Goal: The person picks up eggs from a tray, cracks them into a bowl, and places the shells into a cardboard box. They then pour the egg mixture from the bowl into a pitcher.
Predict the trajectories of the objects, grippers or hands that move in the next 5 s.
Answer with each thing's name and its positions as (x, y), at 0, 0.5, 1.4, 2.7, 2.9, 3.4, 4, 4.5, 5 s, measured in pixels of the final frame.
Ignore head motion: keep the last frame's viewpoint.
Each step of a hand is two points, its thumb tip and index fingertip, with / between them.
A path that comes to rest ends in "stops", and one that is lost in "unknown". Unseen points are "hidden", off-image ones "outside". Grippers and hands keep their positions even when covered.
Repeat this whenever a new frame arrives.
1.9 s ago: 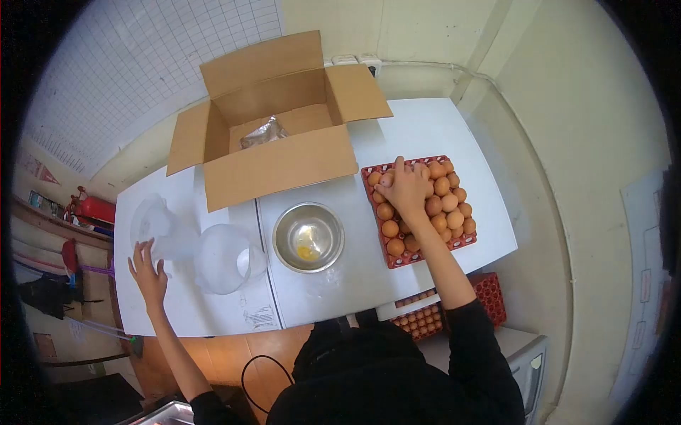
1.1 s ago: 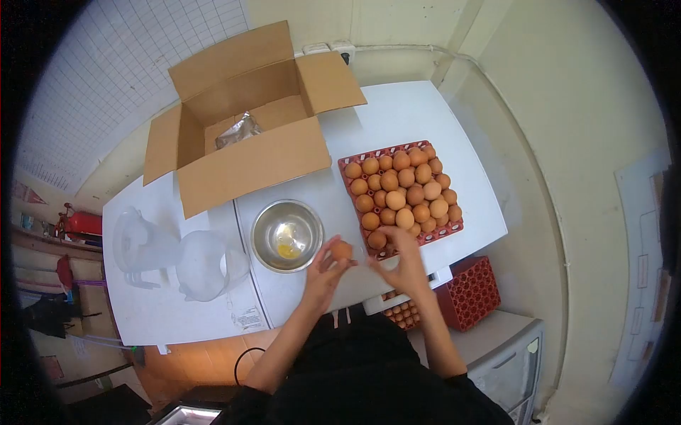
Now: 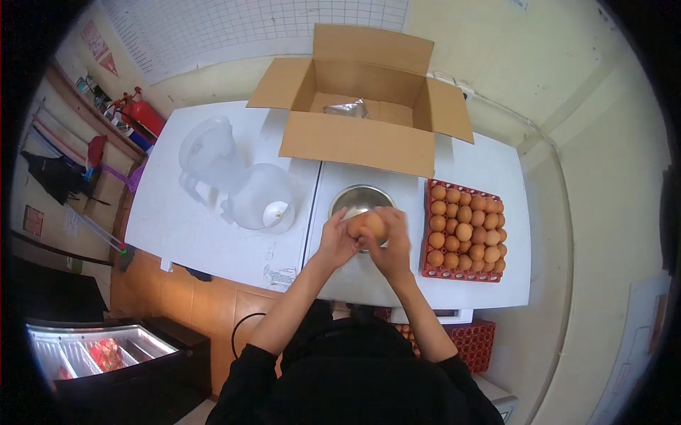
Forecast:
stainless steel bowl: (362, 212) (362, 212) (362, 212) (362, 212) (362, 212) (364, 219) (396, 199) (412, 199) (384, 207)
brown egg: (355, 227) (348, 216) (348, 211) (351, 141) (345, 182) (318, 242) (315, 235) stops
brown egg: (372, 225) (369, 222) (371, 215) (376, 114) stops
brown egg: (464, 215) (464, 215) (464, 215) (464, 215) (466, 207) (417, 226) (473, 200) (461, 202) (450, 204)
left hand: (346, 209)/(368, 215) (367, 219)/(362, 209) (365, 221)/(359, 209) (363, 132)/(361, 134) (349, 166)/(352, 168) (339, 232)/(327, 228) (338, 241)/(332, 219) (307, 249)/(313, 209) (334, 235)/(327, 207)
right hand: (366, 229)/(379, 211) (373, 200)/(370, 214) (373, 221)/(374, 205) (462, 208)/(468, 195) (462, 214)/(468, 200) (406, 210)/(405, 223) (452, 216)/(466, 217) (480, 231)/(481, 216) (435, 224)/(439, 214)

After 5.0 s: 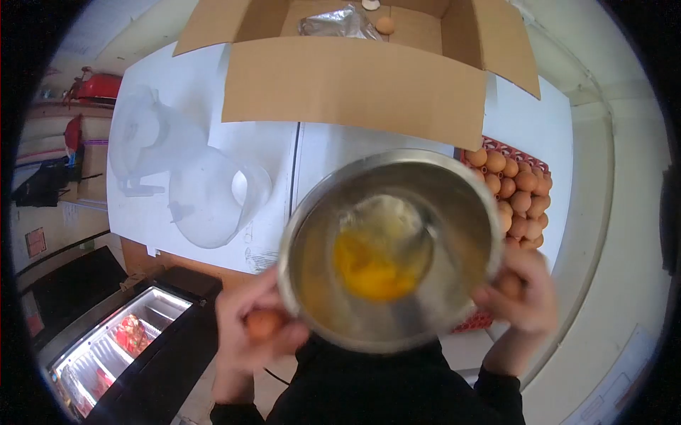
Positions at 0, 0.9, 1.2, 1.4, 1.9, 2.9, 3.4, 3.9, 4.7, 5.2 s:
stainless steel bowl: (390, 251) (366, 196) stops
brown egg: (265, 323) (332, 227) (358, 220) (352, 215) (341, 222) (331, 216) hidden hidden (308, 120) (372, 154)
brown egg: (509, 287) (426, 240) (403, 280) (390, 250) (375, 217) (367, 231) (372, 205) (376, 182) (388, 113) hidden
left hand: (300, 323)/(288, 254) (325, 210)/(343, 207) (349, 200)/(373, 199) (343, 196)/(362, 191) (374, 234)/(369, 204) (364, 228)/(357, 207) (372, 205)/(353, 192) unknown
right hand: (472, 296)/(483, 273) (413, 220)/(410, 219) (380, 261)/(404, 234) (374, 230)/(389, 210) (382, 186)/(381, 187) (373, 231)/(375, 209) (374, 201)/(367, 186) unknown

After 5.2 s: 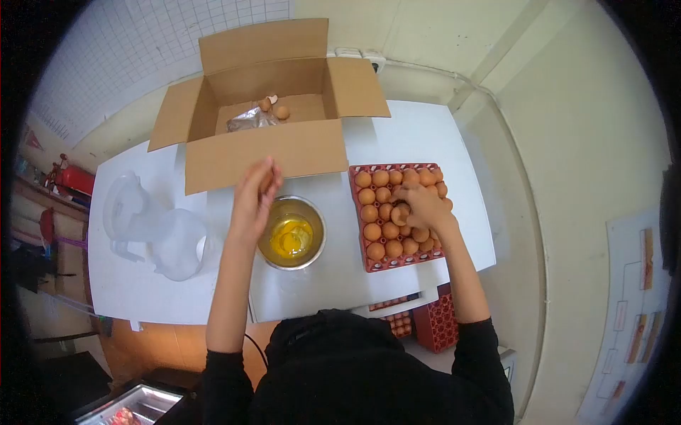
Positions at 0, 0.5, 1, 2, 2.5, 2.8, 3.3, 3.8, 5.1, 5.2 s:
brown egg: (265, 181) (295, 233) (286, 232) (281, 230) (281, 233) (275, 164) hidden hidden hidden hidden
light brown egg: (400, 215) (379, 211) (300, 219) (306, 225) (299, 225) (323, 166) (427, 191) (466, 249) (287, 227) (287, 225)
brown egg: (376, 251) (376, 251) (376, 251) (376, 251) (376, 251) (376, 251) (376, 251) (380, 251) (268, 231) (266, 230)
left hand: (264, 158)/(269, 162) (288, 218)/(302, 221) (277, 217)/(292, 213) (286, 234)/(279, 224) (275, 242)/(277, 223) (267, 175)/(262, 157) (367, 250)/(371, 232) (382, 260)/(387, 242) (287, 235)/(282, 218) (285, 234)/(281, 217)
right hand: (404, 211)/(395, 199) (374, 224)/(373, 199) (296, 226)/(299, 207) (290, 233)/(289, 220) (304, 235)/(295, 219) (297, 163)/(298, 154) (407, 180)/(407, 184) (454, 237)/(451, 243) (285, 206)/(283, 222) (285, 205)/(284, 222)

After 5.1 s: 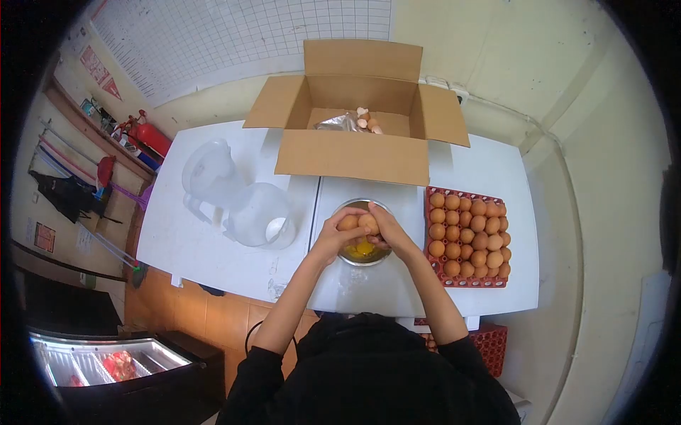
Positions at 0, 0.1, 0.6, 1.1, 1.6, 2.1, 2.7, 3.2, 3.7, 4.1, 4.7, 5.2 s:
stainless steel bowl: (364, 233) (364, 233) (364, 233) (364, 233) (364, 233) (364, 233) (364, 233) (364, 233) (364, 233) (368, 234) (380, 224) (344, 215)
light brown egg: (367, 223) (368, 221) (366, 221) (363, 221) (363, 220) (362, 223) (361, 222) (370, 132) hidden hidden hidden hidden
brown egg: (348, 223) (346, 221) (344, 222) (341, 220) (341, 219) (342, 220) (335, 220) (340, 130) (337, 138) (320, 167) (300, 185) (290, 212)
left hand: (367, 228)/(364, 214) (366, 227)/(364, 213) (358, 222)/(358, 216) (355, 223)/(355, 218) (358, 223)/(357, 218) (359, 228)/(357, 218) (350, 236)/(350, 221) (365, 137)/(358, 129) (348, 126)/(345, 123) (326, 159)/(330, 154) (298, 176)/(304, 176) (292, 210)/(297, 207)
right hand: (371, 203)/(364, 217) (372, 202)/(365, 218) (368, 225)/(361, 217) (360, 226)/(362, 218) (362, 224)/(363, 216) (362, 228)/(361, 221) (382, 231)/(369, 218) (386, 129)/(387, 127) (393, 201)/(402, 199) (396, 233)/(395, 219) (442, 226)/(437, 206) (404, 209)/(407, 189)

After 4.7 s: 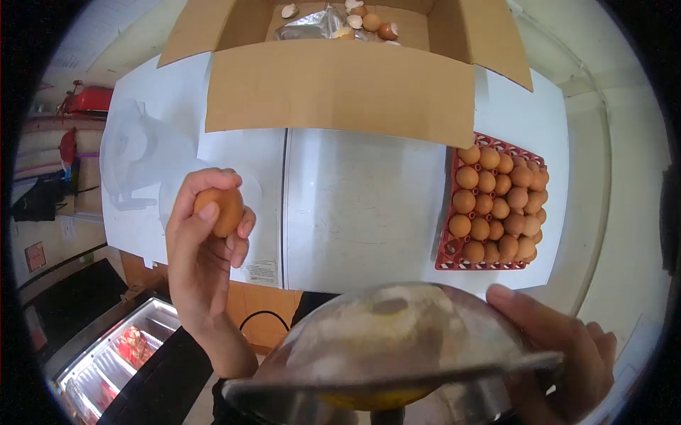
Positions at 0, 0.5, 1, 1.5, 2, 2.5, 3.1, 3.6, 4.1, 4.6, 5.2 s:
stainless steel bowl: (394, 361) (315, 352) (146, 181) (114, 195) (193, 145) (367, 214) (381, 218) stops
brown egg: (218, 210) (220, 252) (134, 294) (136, 287) (146, 282) (257, 269) (364, 259) (374, 237) (370, 243) (382, 231) (391, 223)
brown egg: hidden hidden hidden hidden (509, 248) (509, 248) (517, 250) (417, 262) (408, 230) (413, 233) (416, 232)
left hand: (204, 203)/(226, 179) (221, 251)/(230, 232) (133, 288)/(132, 273) (136, 284)/(134, 268) (146, 279)/(144, 260) (261, 269)/(268, 241) (376, 253)/(386, 233) (379, 214)/(400, 220) (381, 240)/(384, 224) (382, 238)/(381, 216) (378, 224)/(385, 208)
right hand: (505, 360)/(510, 289) (452, 344)/(469, 255) (196, 159)/(172, 90) (171, 190)/(92, 196) (251, 176)/(248, 101) (398, 237)/(416, 213) (504, 250)/(524, 245) (404, 282)/(427, 258) (389, 237)/(393, 222) (390, 250)/(398, 225) (399, 240)/(406, 218)

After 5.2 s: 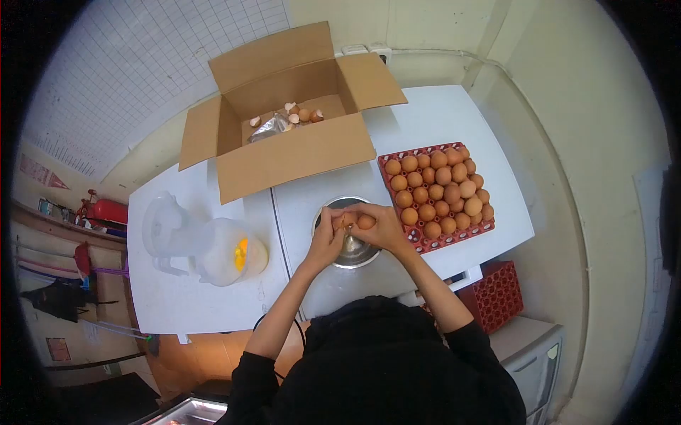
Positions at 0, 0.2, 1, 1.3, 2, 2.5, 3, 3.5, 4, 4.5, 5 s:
brown egg: (345, 220) (346, 221) (301, 118) hidden hidden hidden hidden hidden hidden hidden hidden
brown egg: (365, 221) (369, 223) (426, 220) (472, 247) (425, 217) (363, 213) (363, 212) (367, 216) (361, 219) (420, 217) (483, 257)
brown egg: (438, 159) (438, 159) (438, 159) (438, 158) (383, 192) (335, 223) (341, 216) (340, 217) (342, 221) (301, 133) hidden
left hand: (340, 227)/(339, 214) (337, 229)/(343, 210) (310, 129)/(302, 106) (429, 154)/(447, 145) (391, 181)/(398, 181) (330, 213)/(346, 212) (341, 219)/(344, 208) (343, 226)/(341, 203) (335, 237)/(350, 209) (315, 145)/(308, 124) (449, 184)/(458, 170)
right hand: (352, 226)/(350, 211) (362, 223)/(355, 211) (414, 213)/(414, 211) (466, 234)/(463, 236) (422, 217)/(427, 204) (348, 214)/(355, 203) (346, 223)/(352, 210) (352, 221)/(354, 205) (367, 229)/(363, 213) (405, 213)/(408, 205) (475, 244)/(475, 246)

